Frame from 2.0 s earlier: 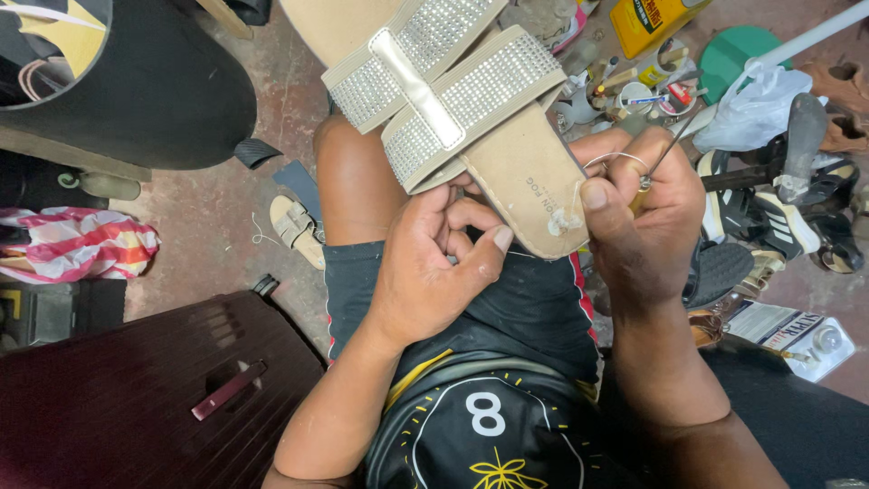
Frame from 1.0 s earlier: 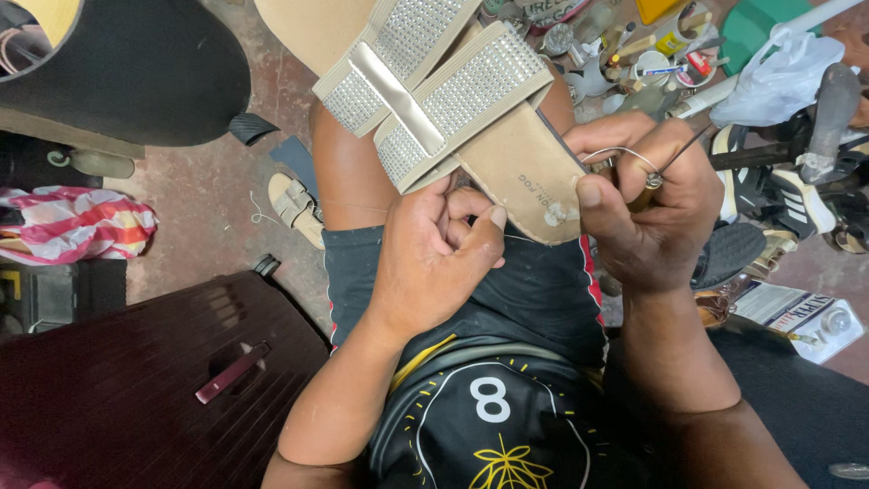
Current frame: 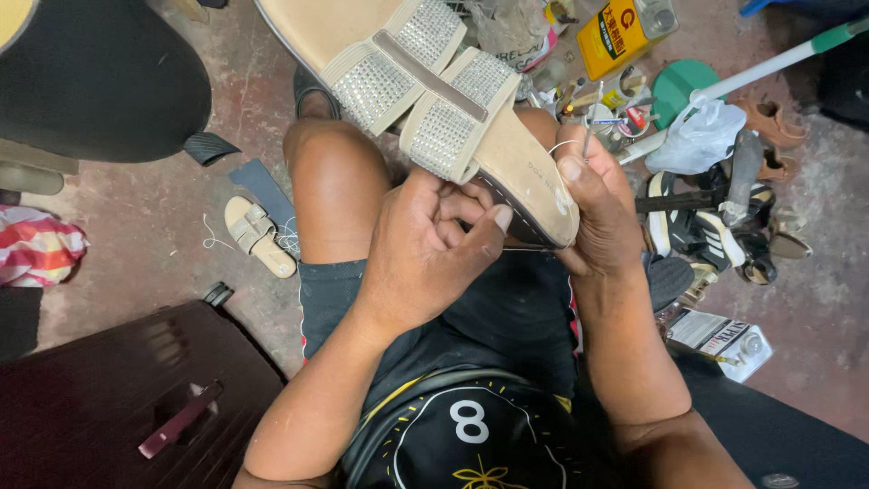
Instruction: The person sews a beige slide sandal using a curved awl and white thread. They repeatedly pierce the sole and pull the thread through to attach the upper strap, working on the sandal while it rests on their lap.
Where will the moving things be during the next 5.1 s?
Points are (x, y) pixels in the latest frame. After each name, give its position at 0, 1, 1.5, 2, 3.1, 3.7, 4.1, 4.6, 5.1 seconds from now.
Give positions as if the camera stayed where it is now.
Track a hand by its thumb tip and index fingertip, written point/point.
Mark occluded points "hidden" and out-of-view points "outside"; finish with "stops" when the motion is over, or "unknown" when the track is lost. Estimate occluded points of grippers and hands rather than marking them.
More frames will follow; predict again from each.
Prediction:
beige slide sandal with rhinestone straps: (437, 95) (373, 75) (365, 80) (371, 84) (379, 85) (457, 120) (446, 147) (461, 131) (444, 147)
awl with yellow handle: (587, 143) (523, 127) (510, 125) (511, 135) (596, 124) (763, 204) (572, 244) (528, 251) (522, 221)
white thread: (561, 144) (517, 117) (497, 126) (493, 131) (517, 154) (625, 215) (499, 251) (477, 246) (477, 246)
left hand: (502, 219)/(486, 177) (414, 169)/(418, 124) (407, 169)/(411, 117) (417, 180)/(418, 118) (413, 150)/(424, 124) (474, 194)/(480, 188) (458, 216)/(481, 197) (457, 200)/(448, 185) (465, 254)/(440, 206)
right hand: (571, 162)/(570, 171) (475, 126)/(508, 145) (462, 130)/(497, 148) (465, 139)/(497, 155) (577, 122)/(568, 144) (800, 192)/(761, 199) (541, 264)/(550, 224) (478, 257)/(512, 209) (526, 232)/(513, 218)

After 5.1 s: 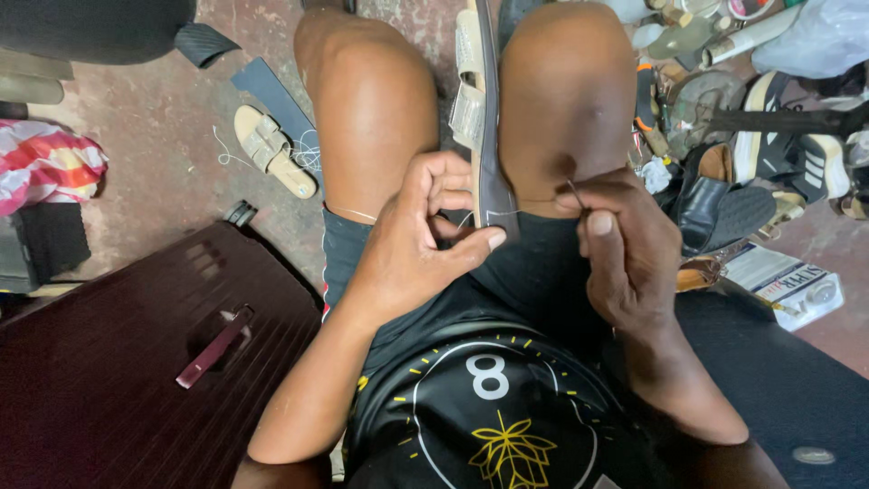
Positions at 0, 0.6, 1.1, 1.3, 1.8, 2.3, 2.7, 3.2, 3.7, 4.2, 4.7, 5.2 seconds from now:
beige slide sandal with rhinestone straps: (477, 84) (467, 99) (470, 104) (474, 101) (474, 102) (486, 100) (483, 105) (472, 109) stops
awl with yellow handle: (577, 197) (505, 210) (504, 207) (516, 202) (529, 194) (528, 195) (570, 191) (558, 186) (557, 187) (513, 190) hidden hidden
left hand: (496, 237)/(467, 170) (492, 239)/(459, 170) (496, 240)/(458, 171) (501, 232)/(465, 167) (485, 197)/(471, 169) (493, 192)/(474, 173) (491, 192)/(474, 172) (480, 190)/(463, 170) (477, 191)/(456, 168) (474, 189)/(451, 167) (474, 191)/(453, 169) (475, 189)/(451, 161)
right hand: (581, 211)/(565, 192) (530, 221)/(512, 199) (538, 220)/(515, 196) (548, 214)/(526, 193) (570, 201)/(539, 180) (574, 205)/(541, 190) (543, 200)/(539, 188) (518, 202)/(534, 191) (515, 200)/(534, 190) (507, 202)/(530, 186) (512, 207)/(533, 194) (511, 208)/(533, 195)

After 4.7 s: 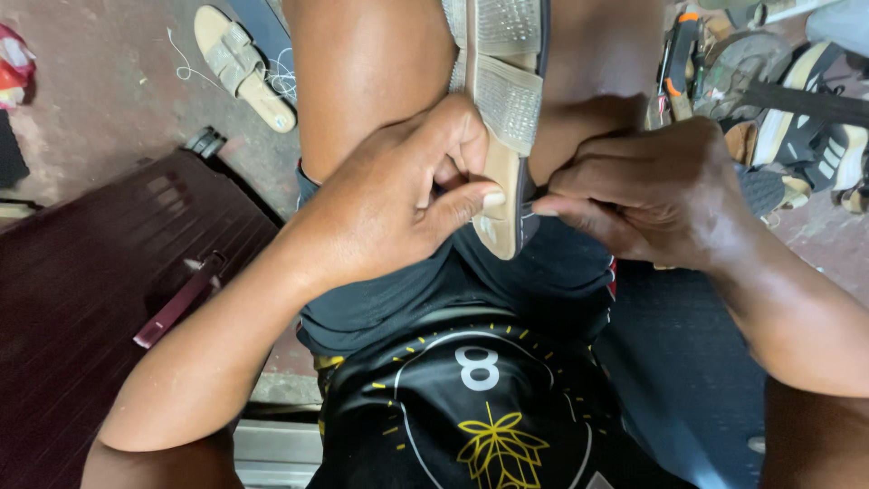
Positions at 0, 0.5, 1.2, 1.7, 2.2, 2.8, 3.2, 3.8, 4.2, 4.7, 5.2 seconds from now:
awl with yellow handle: hidden hidden hidden (614, 195) (529, 197) (513, 197) (519, 191) (530, 176) hidden hidden hidden
white thread: (527, 213) (527, 213) (527, 213) (448, 222) (470, 189) (474, 211) (478, 209) (475, 192) (487, 192) (501, 192) (515, 192)
left hand: (495, 194)/(473, 163) (495, 190)/(471, 152) (496, 190)/(470, 155) (409, 237)/(393, 233) (448, 189)/(467, 178) (467, 209)/(458, 187) (464, 208)/(453, 189) (497, 240)/(451, 173) (512, 221)/(462, 148) (524, 222)/(472, 152) (523, 224)/(461, 159)
right hand: (536, 213)/(563, 199) (533, 212)/(563, 201) (526, 206)/(558, 201) (551, 197)/(560, 190) (548, 201)/(549, 191) (548, 205)/(540, 193) (506, 215)/(580, 199) (503, 190)/(576, 175) (520, 219)/(527, 205) (501, 207)/(551, 194) (519, 217)/(546, 187)

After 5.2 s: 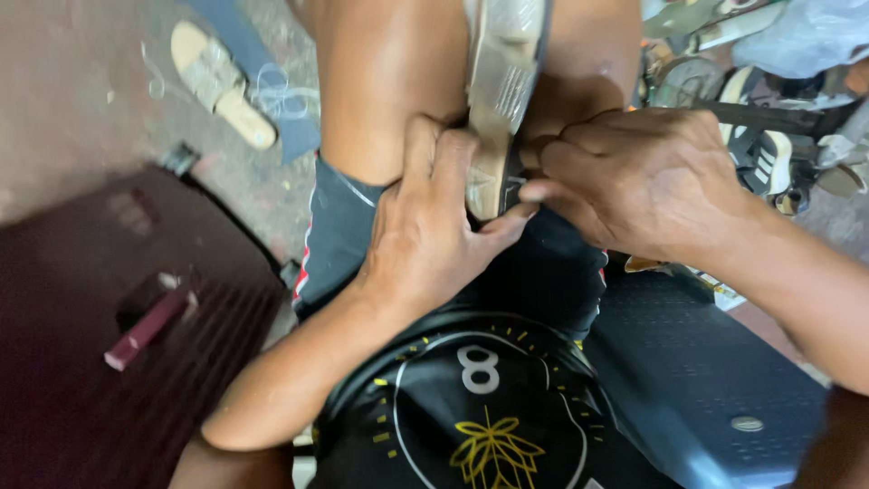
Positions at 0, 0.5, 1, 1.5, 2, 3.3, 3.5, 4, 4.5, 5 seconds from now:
beige slide sandal with rhinestone straps: (504, 65) (503, 61) (503, 61) (503, 61) (494, 65) (475, 61) (474, 49) (485, 50) (491, 50) (459, 36)
awl with yellow handle: hidden (567, 171) (539, 183) (571, 230) (546, 206) (543, 216) (553, 194) (557, 196) (540, 201) (564, 195)
white thread: (513, 182) (517, 178) (527, 184) (486, 196) (486, 199) (516, 156) (494, 183) (517, 178) (387, 160) (520, 147)
left hand: (528, 205)/(472, 140) (528, 222)/(469, 146) (522, 190)/(522, 172) (485, 202)/(516, 147) (509, 220)/(528, 119) (495, 221)/(478, 115) (415, 198)/(417, 135) (409, 202)/(418, 211) (292, 115)/(228, 153) (440, 187)/(409, 172)
right hand: (526, 197)/(551, 166) (573, 179)/(610, 174) (531, 222)/(575, 206) (556, 235)/(566, 223) (501, 212)/(515, 194) (525, 207)/(536, 159) (491, 242)/(532, 156) (470, 210)/(534, 135) (467, 208)/(528, 131) (495, 279)/(541, 135)

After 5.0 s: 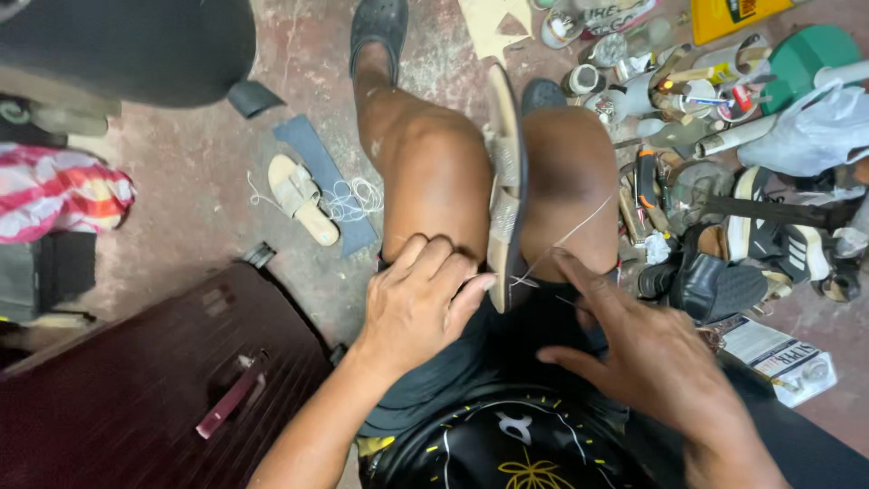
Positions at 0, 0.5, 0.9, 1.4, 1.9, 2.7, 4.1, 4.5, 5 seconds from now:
beige slide sandal with rhinestone straps: (506, 187) (500, 188) (502, 187) (520, 175) (529, 174) (557, 173) (519, 188) (529, 192) (528, 189)
awl with yellow handle: (587, 282) (607, 277) (626, 272) (574, 229) (664, 250) hidden (552, 270) (558, 268) (557, 262)
white thread: (550, 249) (475, 252) (542, 273) (545, 272) (595, 247) (530, 231) (558, 253) (521, 271) (519, 263)
left hand: (494, 278)/(472, 267) (460, 241)/(441, 256) (488, 290)/(477, 269) (502, 281)/(476, 271) (543, 322)/(512, 258) (600, 307)/(567, 205) (544, 306)/(509, 245) (522, 289)/(518, 241) (535, 281)/(527, 237)
right hand: (538, 351)/(566, 238) (492, 300)/(525, 248) (582, 275)/(591, 285) (578, 241)/(584, 268) (683, 214)/(662, 229) (643, 267)/(615, 244) (585, 284)/(562, 254) (589, 280)/(572, 262) (601, 283)/(568, 258)

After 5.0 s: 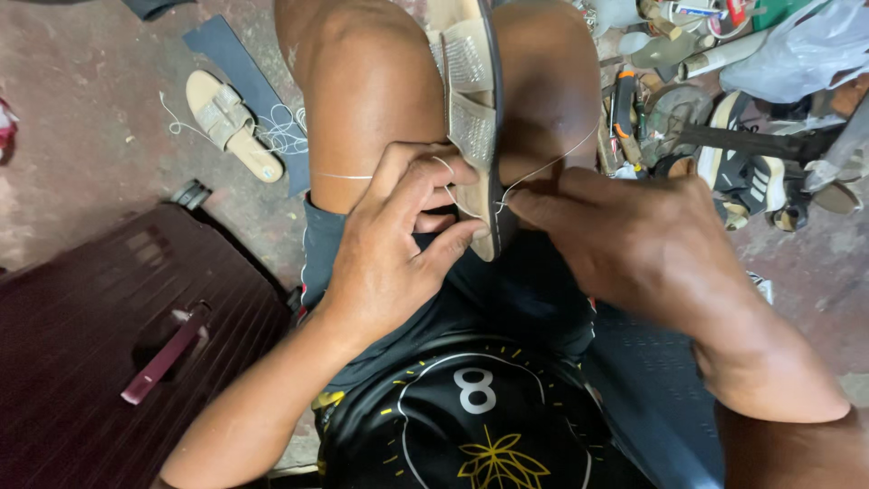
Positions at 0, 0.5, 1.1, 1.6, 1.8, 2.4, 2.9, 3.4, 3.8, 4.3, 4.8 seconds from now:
awl with yellow handle: (508, 202) (574, 197) (589, 182) (574, 185) (570, 187) (564, 188) (593, 183) (566, 193) (499, 203) (492, 206) (494, 195)
white thread: (462, 204) (450, 184) (317, 165) (320, 161) (317, 161) (316, 164) (366, 193) (427, 223) (436, 223) (473, 212) (457, 205)
left hand: (481, 225)/(471, 172) (464, 202)/(448, 177) (464, 172)/(444, 176) (460, 167)/(451, 164) (457, 167)/(445, 166) (464, 172)/(442, 165) (297, 180)/(278, 165) (395, 229)/(385, 230) (407, 198)/(419, 194) (438, 210)/(425, 201) (442, 201)/(427, 185)
right hand: (557, 226)/(520, 197) (549, 198)/(527, 185) (551, 185)/(562, 181) (535, 187)/(546, 186) (529, 187)/(540, 187) (523, 190)/(541, 189) (556, 180)/(573, 182) (538, 191)/(535, 187) (506, 206)/(504, 196) (501, 208)/(501, 198) (485, 207)/(530, 199)

